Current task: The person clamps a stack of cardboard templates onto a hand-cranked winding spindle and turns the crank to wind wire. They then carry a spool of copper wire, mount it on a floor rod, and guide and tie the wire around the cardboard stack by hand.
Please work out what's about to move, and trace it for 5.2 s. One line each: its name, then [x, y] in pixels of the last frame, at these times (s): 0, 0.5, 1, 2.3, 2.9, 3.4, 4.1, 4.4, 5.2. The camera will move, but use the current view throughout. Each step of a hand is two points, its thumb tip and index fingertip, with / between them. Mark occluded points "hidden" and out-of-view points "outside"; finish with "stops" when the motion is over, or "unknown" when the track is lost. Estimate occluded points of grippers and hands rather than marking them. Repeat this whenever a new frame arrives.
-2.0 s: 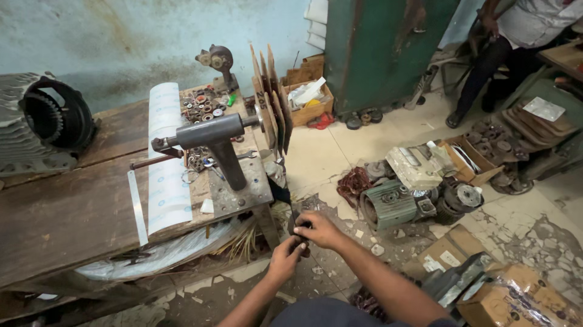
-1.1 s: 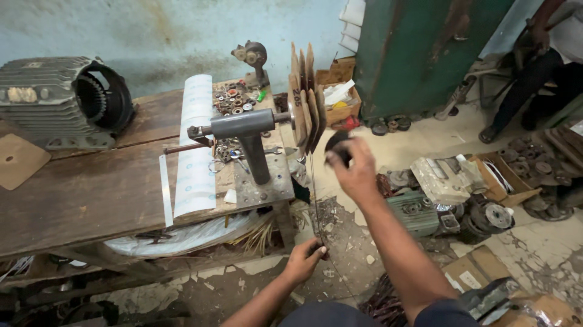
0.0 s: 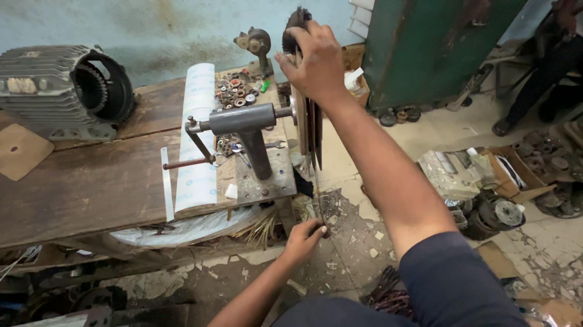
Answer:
dark cloth pad: [295, 30] [294, 28] [294, 29] [296, 29] [335, 219] [329, 231] [335, 245] [338, 253] [326, 215]
thin copper wire strand: [320, 200] [319, 195] [320, 195] [318, 196] [318, 195] [318, 192] [316, 186] [319, 192] [317, 184]
left hand: [325, 229]/[324, 230] [324, 226]/[325, 226] [325, 225]/[324, 226] [322, 228]/[322, 227] [323, 233]/[322, 232] [322, 235]/[319, 227] [322, 209]/[326, 207] [328, 230]/[329, 227] [330, 238]/[331, 235]
right hand: [279, 56]/[290, 36] [278, 51]/[290, 37] [279, 51]/[290, 37] [284, 51]/[292, 29] [332, 208]/[329, 206] [321, 224]/[324, 222] [330, 246]/[331, 241] [335, 249]/[334, 247] [325, 210]/[324, 205]

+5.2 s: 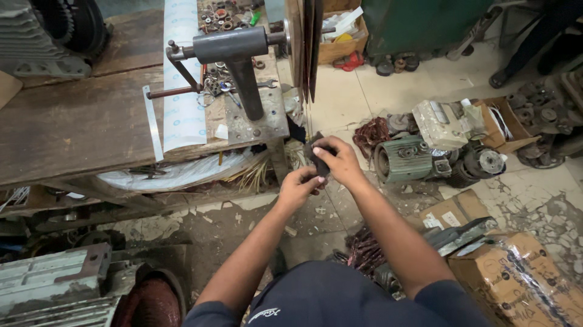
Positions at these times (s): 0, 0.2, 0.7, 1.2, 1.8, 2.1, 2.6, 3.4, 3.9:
dark cloth pad: [318, 156] [317, 153] [329, 150] [325, 174] [322, 193] [334, 183] [317, 154] [321, 157] [315, 171]
thin copper wire strand: [310, 125] [311, 122] [309, 133] [311, 142] [310, 140] [310, 142] [310, 120] [315, 122] [312, 127]
left hand: [321, 179]/[322, 177] [320, 179]/[322, 176] [320, 180]/[322, 171] [316, 182]/[317, 181] [318, 178]/[318, 173] [318, 180]/[320, 178] [319, 181]/[321, 180] [319, 182]/[324, 181] [311, 207]/[314, 208]
right hand: [318, 151]/[317, 146] [317, 148]/[318, 144] [326, 152]/[330, 146] [324, 173]/[326, 169] [323, 196]/[321, 186] [332, 180]/[331, 174] [313, 149]/[313, 145] [318, 152]/[320, 152] [312, 165]/[314, 166]

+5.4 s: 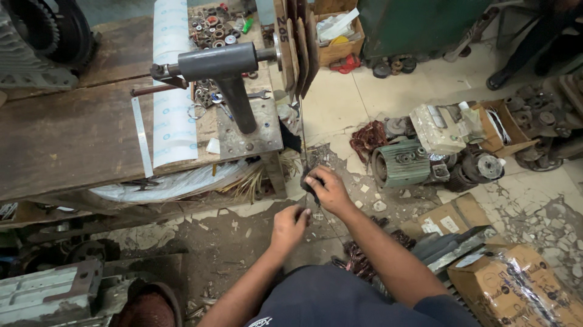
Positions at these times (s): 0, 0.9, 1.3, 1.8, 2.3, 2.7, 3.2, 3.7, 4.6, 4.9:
dark cloth pad: [310, 183] [303, 184] [306, 183] [305, 183] [310, 183] [313, 191] [343, 102] [355, 62] [340, 64] [328, 67]
thin copper wire strand: [303, 136] [299, 138] [297, 139] [298, 140] [304, 142] [309, 144] [328, 93] [335, 52] [324, 52] [314, 55]
left hand: [308, 211]/[305, 214] [303, 219]/[303, 221] [306, 221]/[307, 219] [306, 225]/[308, 223] [280, 180]/[284, 170] [303, 108]/[308, 100] [325, 90]/[334, 88] [357, 74]/[364, 75] [285, 17]/outside [279, 23]/outside
right hand: [309, 179]/[311, 178] [301, 181]/[304, 177] [301, 181]/[305, 178] [302, 181]/[305, 179] [308, 180]/[309, 178] [313, 190]/[315, 192] [334, 84]/[333, 89] [346, 52]/[345, 58] [334, 67]/[336, 62] [321, 70]/[324, 66]

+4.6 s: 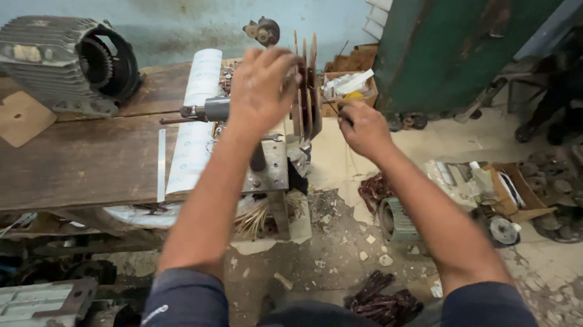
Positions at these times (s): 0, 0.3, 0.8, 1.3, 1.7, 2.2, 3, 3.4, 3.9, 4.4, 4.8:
dark cloth pad: [345, 117] [335, 119] [326, 137] [330, 146] [333, 154] [337, 163] [326, 184] [325, 189] [341, 196] [418, 263] outside
stack of cardboard templates: [305, 94] [304, 93] [308, 97] [315, 113] [324, 113] [320, 101] [314, 97] [309, 95] [300, 105] [300, 105] hidden
metal crank handle: [199, 118] [199, 118] [199, 118] [197, 100] [201, 99] [205, 155] [205, 144] [203, 145] [203, 144] hidden hidden
thin copper wire strand: [332, 106] [324, 108] hidden hidden hidden [335, 139] [328, 155] [324, 153] [322, 159] hidden hidden
left hand: [298, 77]/[299, 62] [292, 81]/[295, 59] [288, 105]/[287, 67] [222, 125]/[202, 77] [214, 126]/[193, 87] [215, 164]/[202, 159] [215, 150]/[202, 142] [211, 153]/[194, 133] [250, 195]/[238, 168] [331, 286]/[356, 268] outside
right hand: [340, 120]/[342, 115] [329, 121]/[332, 117] [325, 139]/[326, 136] [322, 153]/[323, 142] [322, 157]/[327, 146] [336, 164]/[337, 163] [322, 182]/[325, 181] [323, 189]/[324, 188] [334, 192]/[337, 189] [409, 261]/[418, 258] outside

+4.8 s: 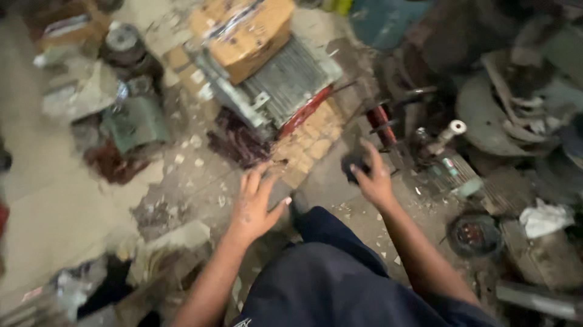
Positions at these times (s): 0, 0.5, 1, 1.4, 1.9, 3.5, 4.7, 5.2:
dark cloth pad: [355, 167] [342, 169] [382, 133] [401, 118] [268, 200] hidden hidden hidden
left hand: [288, 201]/[279, 172] [337, 169]/[335, 157] [373, 134]/[370, 128] [395, 118]/[393, 112] [271, 198]/[257, 197] [329, 131]/[314, 118] outside outside
right hand: [354, 170]/[364, 144] [348, 167]/[348, 156] [390, 135]/[393, 117] [410, 118]/[417, 104] [331, 154]/[322, 149] [484, 100]/[487, 88] outside outside

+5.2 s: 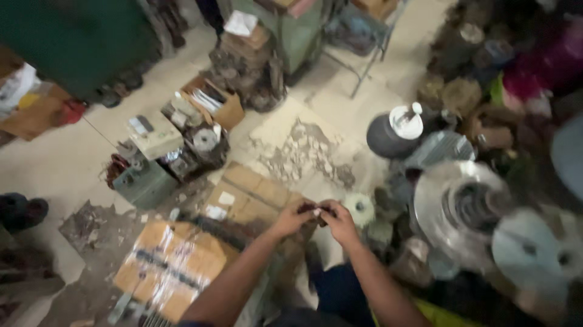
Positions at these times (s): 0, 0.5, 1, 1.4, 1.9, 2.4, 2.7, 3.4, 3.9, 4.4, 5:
large blue plastic spool: hidden hidden hidden outside outside outside outside outside [199, 79] [243, 157] [303, 191]
left hand: [316, 212]/[317, 208] [273, 139]/[276, 138] [225, 93]/[228, 95] [204, 96]/[208, 102] [203, 83]/[208, 91] [200, 83]/[204, 92] [199, 84]/[203, 94] [201, 93]/[203, 99] [194, 92]/[197, 95] [281, 175]/[272, 180] [347, 199]/[337, 202]
right hand: [321, 212]/[320, 210] [287, 125]/[285, 125] [236, 27]/[238, 31] outside outside outside outside outside [180, 23]/[183, 36] [199, 128]/[209, 132] [267, 199]/[274, 198]

